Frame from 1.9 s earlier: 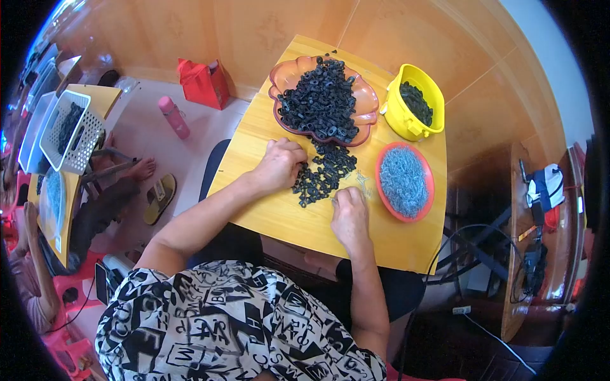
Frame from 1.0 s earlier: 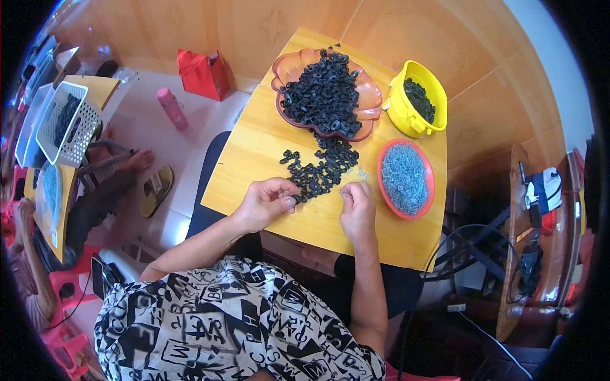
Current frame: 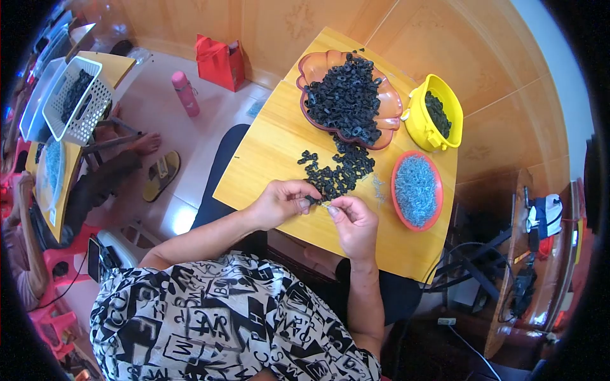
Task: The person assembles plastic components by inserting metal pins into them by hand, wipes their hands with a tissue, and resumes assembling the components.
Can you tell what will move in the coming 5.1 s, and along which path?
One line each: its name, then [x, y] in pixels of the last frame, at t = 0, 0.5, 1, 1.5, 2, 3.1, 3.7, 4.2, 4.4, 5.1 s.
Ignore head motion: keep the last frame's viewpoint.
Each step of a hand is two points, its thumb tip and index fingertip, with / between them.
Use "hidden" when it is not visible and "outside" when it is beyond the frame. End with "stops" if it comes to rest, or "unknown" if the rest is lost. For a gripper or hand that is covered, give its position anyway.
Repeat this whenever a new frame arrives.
black plastic ring piece: [312, 200] [304, 200] [306, 209] [304, 214] [295, 190] [312, 203] [312, 210] [315, 213] [314, 216] [438, 131]
metal pin: [325, 206] [313, 209] [313, 215] hidden hidden hidden hidden hidden hidden hidden
left hand: [311, 203]/[317, 197] [300, 201]/[302, 192] [306, 212]/[309, 203] [302, 216]/[309, 209] [290, 192]/[293, 184] [306, 203]/[312, 199] [311, 212]/[314, 208] [314, 213]/[316, 212] [314, 217]/[316, 218] [315, 214]/[322, 194]
right hand: [331, 208]/[332, 204] [318, 211]/[320, 206] [317, 215]/[320, 213] [313, 218]/[317, 214] [320, 205]/[322, 198] [323, 211]/[323, 205] [321, 214]/[320, 211] [325, 213]/[321, 213] [319, 216]/[319, 217] [444, 136]/[439, 135]

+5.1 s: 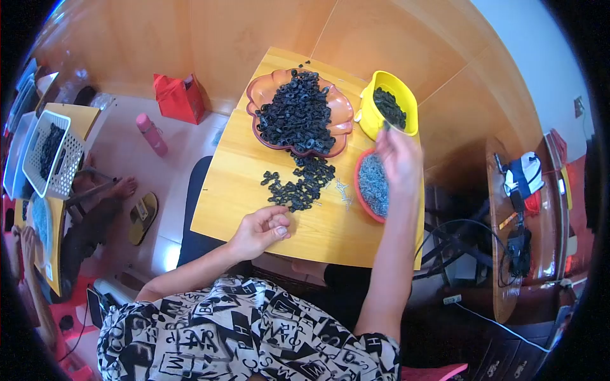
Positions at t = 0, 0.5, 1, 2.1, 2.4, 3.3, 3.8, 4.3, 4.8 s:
black plastic ring piece: hidden hidden hidden [308, 208] [292, 225] [284, 224] stops
small black plastic piece: hidden hidden hidden hidden hidden hidden [296, 214] [289, 223] [288, 226]
metal pin: hidden hidden hidden [319, 208] [299, 225] hidden hidden hidden hidden
left hand: [284, 228]/[287, 208] [284, 233]/[291, 220] [294, 215]/[300, 206] [302, 211]/[308, 205] [289, 229]/[295, 223] [281, 228]/[287, 221] [277, 224]/[282, 219] [277, 223]/[282, 220] [280, 227]/[284, 224]
right hand: [393, 129]/[388, 129] [336, 200]/[336, 193] [320, 205]/[320, 202] [321, 208]/[319, 207] [305, 225]/[301, 221] [302, 217]/[304, 210] [299, 217]/[296, 209] [292, 224]/[290, 219] [291, 228]/[289, 222]

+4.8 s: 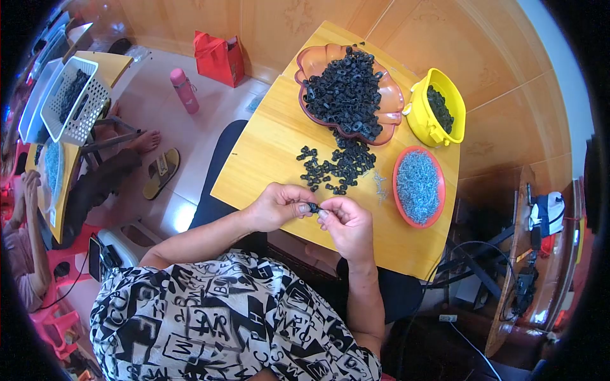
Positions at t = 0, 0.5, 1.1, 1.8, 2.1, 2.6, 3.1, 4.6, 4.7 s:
small black plastic piece: [319, 211] [321, 213] [324, 217] [323, 211] [320, 212] [319, 215] [319, 219] [337, 209] [337, 210]
right hand: [323, 213]/[322, 207] [321, 218]/[323, 215] [328, 217]/[329, 212] [327, 216]/[327, 209] [321, 214]/[321, 209] [319, 219]/[322, 215] [319, 220]/[321, 216] [342, 211]/[341, 204] [341, 211]/[340, 204]

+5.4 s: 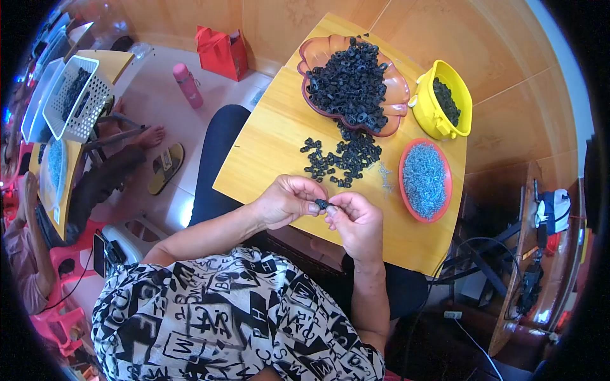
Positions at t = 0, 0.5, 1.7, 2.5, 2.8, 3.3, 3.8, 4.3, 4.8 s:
black plastic ring piece: [321, 203] [321, 204] [327, 204] [402, 146] hidden hidden hidden hidden hidden
pile of small black plastic pieces: [346, 158] [346, 158] [346, 158] [346, 158] [346, 158] [346, 158] [347, 157] [331, 165] [338, 171]
left hand: [315, 208]/[322, 198] [318, 207]/[325, 201] [325, 208]/[330, 204] [322, 206]/[329, 189] [319, 201]/[325, 191] [321, 201]/[328, 193] [325, 164]/[328, 131] [336, 141]/[339, 129] [339, 149]/[340, 133]
right hand: [330, 208]/[330, 201] [332, 208]/[331, 204] [333, 207]/[335, 203] [409, 153]/[407, 152] [446, 123]/[439, 121] [403, 219]/[402, 216] [365, 162]/[382, 145] [343, 151]/[348, 133] [370, 199]/[373, 188]

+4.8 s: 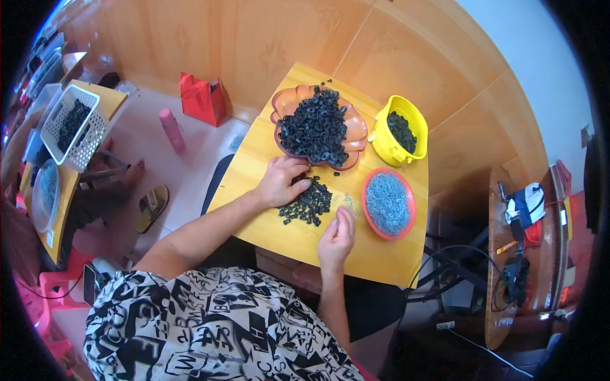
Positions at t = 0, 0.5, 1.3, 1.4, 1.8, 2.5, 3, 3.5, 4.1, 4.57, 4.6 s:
black plastic ring piece: hidden hidden hidden hidden hidden hidden [299, 210] [293, 220] [282, 220] [277, 209] [277, 209]
metal pin: hidden hidden hidden hidden hidden [329, 213] [308, 213] [299, 221] hidden hidden hidden
left hand: [307, 183]/[307, 170] [301, 178]/[301, 170] [303, 196]/[305, 183] [303, 197]/[304, 187] [301, 203]/[304, 188] [304, 188]/[311, 181] [294, 213]/[299, 205] [288, 224]/[294, 217] [277, 222]/[283, 217] [270, 212]/[276, 205] [270, 212]/[276, 205]
right hand: [336, 221]/[339, 212] [334, 221]/[337, 213] [342, 221]/[342, 212] [344, 215]/[344, 207] [340, 203]/[341, 195] [327, 215]/[331, 212] [313, 213]/[314, 211] [302, 222]/[303, 220] [311, 225]/[314, 226] [305, 229]/[309, 224] [303, 228]/[307, 223]

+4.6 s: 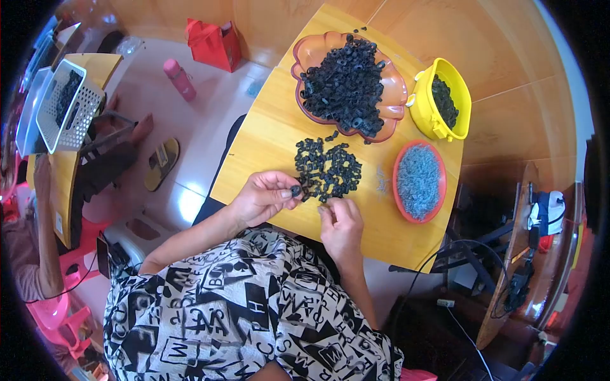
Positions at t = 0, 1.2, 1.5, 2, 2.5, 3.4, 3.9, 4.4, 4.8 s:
black plastic ring piece: [295, 190] [308, 196] [305, 200] [308, 200] [311, 199] hidden hidden hidden hidden
left hand: [287, 194]/[295, 185] [301, 197]/[310, 191] [302, 202]/[309, 198] [304, 201]/[310, 198] [308, 204]/[316, 196] [291, 189]/[297, 182] [304, 185]/[312, 181] [296, 177]/[302, 165] [295, 175]/[306, 153]
right hand: [323, 210]/[329, 204] [317, 199]/[315, 194] [315, 203]/[315, 199] [313, 203]/[315, 198] [317, 199]/[317, 201] [399, 205]/[400, 201] [377, 210]/[378, 206] [547, 192]/[546, 191] [534, 215]/[531, 225]

